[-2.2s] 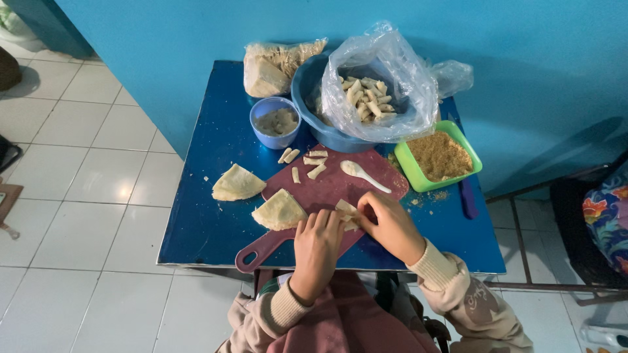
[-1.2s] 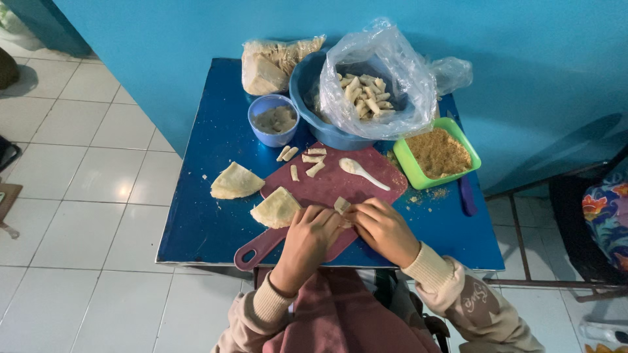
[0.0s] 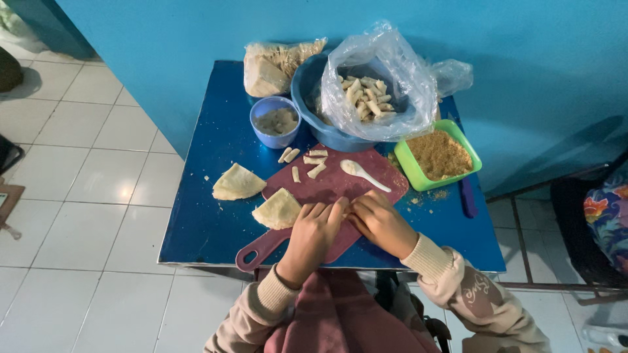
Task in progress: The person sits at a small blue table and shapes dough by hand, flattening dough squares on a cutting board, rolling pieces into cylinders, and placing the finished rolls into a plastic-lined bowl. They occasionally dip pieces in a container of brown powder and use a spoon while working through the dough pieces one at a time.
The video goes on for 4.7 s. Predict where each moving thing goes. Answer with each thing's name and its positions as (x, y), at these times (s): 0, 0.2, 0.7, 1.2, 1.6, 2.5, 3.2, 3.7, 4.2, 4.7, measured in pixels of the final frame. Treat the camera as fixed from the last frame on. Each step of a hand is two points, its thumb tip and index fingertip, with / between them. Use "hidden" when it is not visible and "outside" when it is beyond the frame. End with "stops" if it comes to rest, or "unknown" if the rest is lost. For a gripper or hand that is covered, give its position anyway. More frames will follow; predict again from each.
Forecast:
thin pale dough wrapper: (347, 212) (345, 210) (341, 204) (337, 198) (318, 173) (318, 173) (318, 172) (323, 169) stops
thin pale dough wrapper: hidden hidden hidden hidden hidden (290, 204) (292, 207) (289, 202) (262, 193) (336, 201)
left hand: (341, 219)/(344, 198) (339, 215)/(340, 210) (336, 220)/(338, 198) (293, 208)/(299, 190) (297, 218)/(294, 202) (287, 207)/(286, 205) (290, 207)/(287, 207) (287, 206)/(288, 204) (251, 188)/(252, 186) (344, 209)/(340, 209)
right hand: (351, 218)/(352, 209) (351, 217)/(350, 208) (353, 223)/(346, 200) (346, 208)/(340, 185) (324, 177)/(324, 169) (317, 230)/(300, 212) (337, 186)/(323, 169) (312, 242)/(293, 224) (311, 242)/(292, 223) (369, 179)/(368, 161)

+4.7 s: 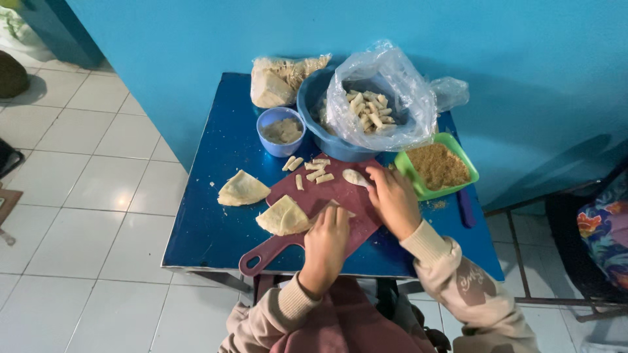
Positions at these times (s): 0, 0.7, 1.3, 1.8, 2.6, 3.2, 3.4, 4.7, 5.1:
white plastic spoon: (364, 183) (362, 209) (360, 209) (366, 175) (367, 182) stops
thin pale dough wrapper: (337, 211) (348, 223) stops
left hand: (344, 218)/(341, 218) (346, 246)/(353, 227) (346, 246)/(352, 228) (344, 244)/(348, 226) (333, 235)/(329, 213) (326, 229)/(316, 222) (327, 231)/(315, 222) (329, 224)/(325, 216) (338, 225)/(338, 218)
right hand: (369, 189)/(368, 172) (374, 222)/(357, 208) (370, 226)/(352, 210) (370, 193)/(364, 184) (422, 174)/(426, 170) (425, 167)/(425, 174) (369, 197)/(372, 199) (357, 224)/(362, 219) (353, 220)/(358, 214)

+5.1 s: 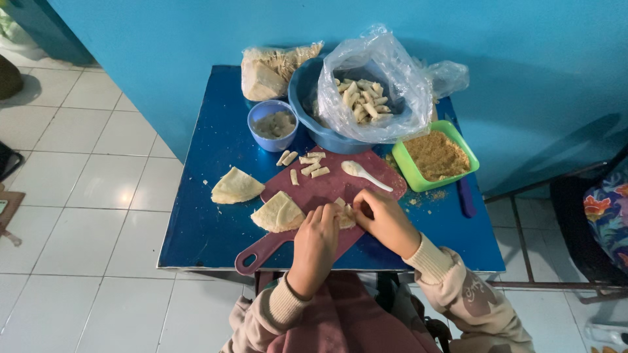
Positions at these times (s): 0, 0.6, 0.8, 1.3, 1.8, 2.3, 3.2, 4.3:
thin pale dough wrapper: (344, 215) (341, 213) (340, 215) (342, 211) (341, 210) (342, 206) (334, 193) (325, 176)
left hand: (337, 218)/(337, 211) (340, 221)/(336, 213) (333, 230)/(334, 220) (339, 217)/(333, 214) (336, 210)/(335, 202) (337, 213)/(336, 210) (295, 209)/(296, 182) (257, 190)/(256, 189)
right hand: (352, 212)/(357, 206) (347, 222)/(346, 216) (350, 225)/(344, 214) (347, 216)/(348, 211) (346, 216)/(344, 207) (348, 217)/(347, 205) (341, 199)/(337, 178) (317, 224)/(297, 213)

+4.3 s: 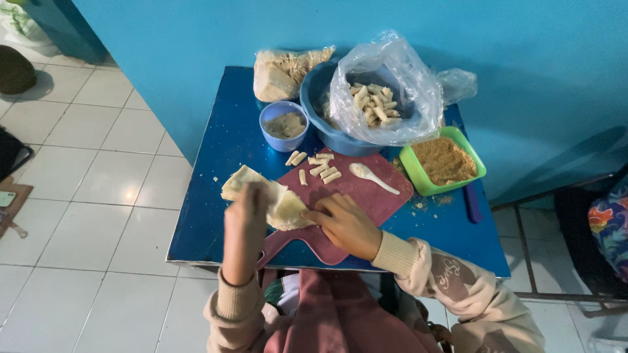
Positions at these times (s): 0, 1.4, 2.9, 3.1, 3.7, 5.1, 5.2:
white plastic spoon: (372, 176) (367, 207) (372, 175) stops
thin pale dough wrapper: (263, 193) (354, 221) stops
left hand: (264, 189)/(263, 188) (335, 232)/(338, 222) (335, 225)/(329, 222) (338, 226)/(332, 224) (335, 226)/(330, 221) (345, 233)/(338, 218) (345, 232)/(338, 220)
right hand: (322, 226)/(302, 214) (378, 211)/(363, 208) (423, 170)/(420, 165) (427, 169)/(425, 165) (426, 160)/(427, 165) (365, 224)/(369, 217) (362, 227)/(370, 219)

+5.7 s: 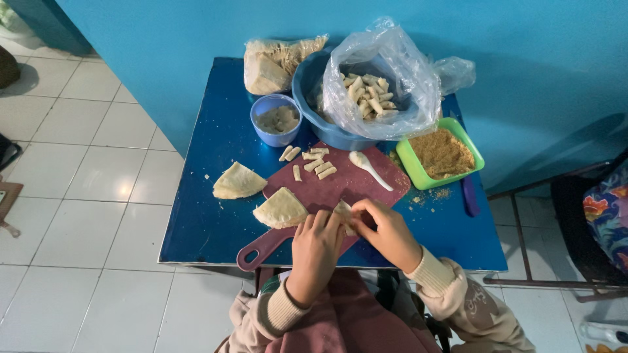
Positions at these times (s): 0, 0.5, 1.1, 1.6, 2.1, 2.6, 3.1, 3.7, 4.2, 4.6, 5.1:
thin pale dough wrapper: (345, 217) (344, 217) (346, 216) (341, 215) (346, 212) (341, 216) (344, 210) (341, 202) (339, 196) (323, 159) (323, 159)
left hand: (343, 226)/(340, 220) (343, 227)/(337, 221) (335, 225)/(333, 220) (341, 227)/(335, 217) (341, 214)/(337, 211) (341, 222)/(338, 211) (337, 217)/(338, 210) (333, 209)/(335, 186) (299, 217)/(299, 195) (296, 216)/(295, 206) (256, 186)/(253, 184)
right hand: (353, 222)/(354, 212) (351, 226)/(350, 217) (353, 243)/(345, 217) (349, 222)/(345, 214) (351, 218)/(350, 208) (350, 228)/(347, 215) (350, 219)/(349, 208) (350, 219)/(344, 193) (347, 204)/(341, 188) (326, 188)/(328, 182) (317, 225)/(300, 214)

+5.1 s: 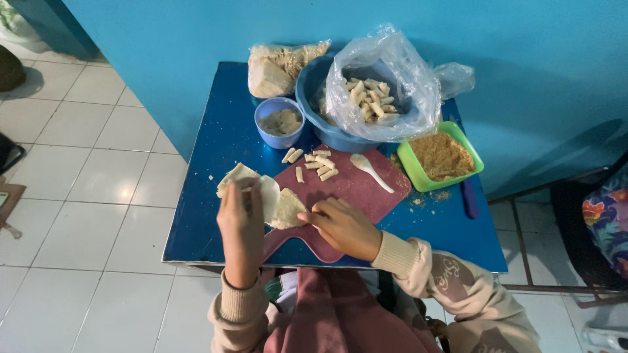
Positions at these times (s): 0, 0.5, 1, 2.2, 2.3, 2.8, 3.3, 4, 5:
white plastic spoon: (370, 170) (370, 172) (357, 204) (356, 197) (355, 203) (364, 176) stops
thin pale dough wrapper: (263, 196) (347, 210) (347, 214) (346, 216) (346, 217) (346, 215) (343, 217) (343, 217) (338, 219)
left hand: (258, 188)/(255, 186) (355, 215)/(350, 215) (343, 236)/(350, 222) (342, 238)/(349, 223) (342, 237)/(350, 222) (341, 237)/(348, 222) (330, 230)/(330, 213) (326, 227)/(314, 215) (334, 227)/(322, 222)
right hand: (318, 227)/(301, 216) (371, 178)/(375, 162) (370, 208)/(358, 199) (366, 213)/(351, 200) (367, 216)/(349, 204) (370, 197)/(363, 187) (429, 176)/(427, 167) (424, 163)/(426, 166) (345, 223)/(343, 216)

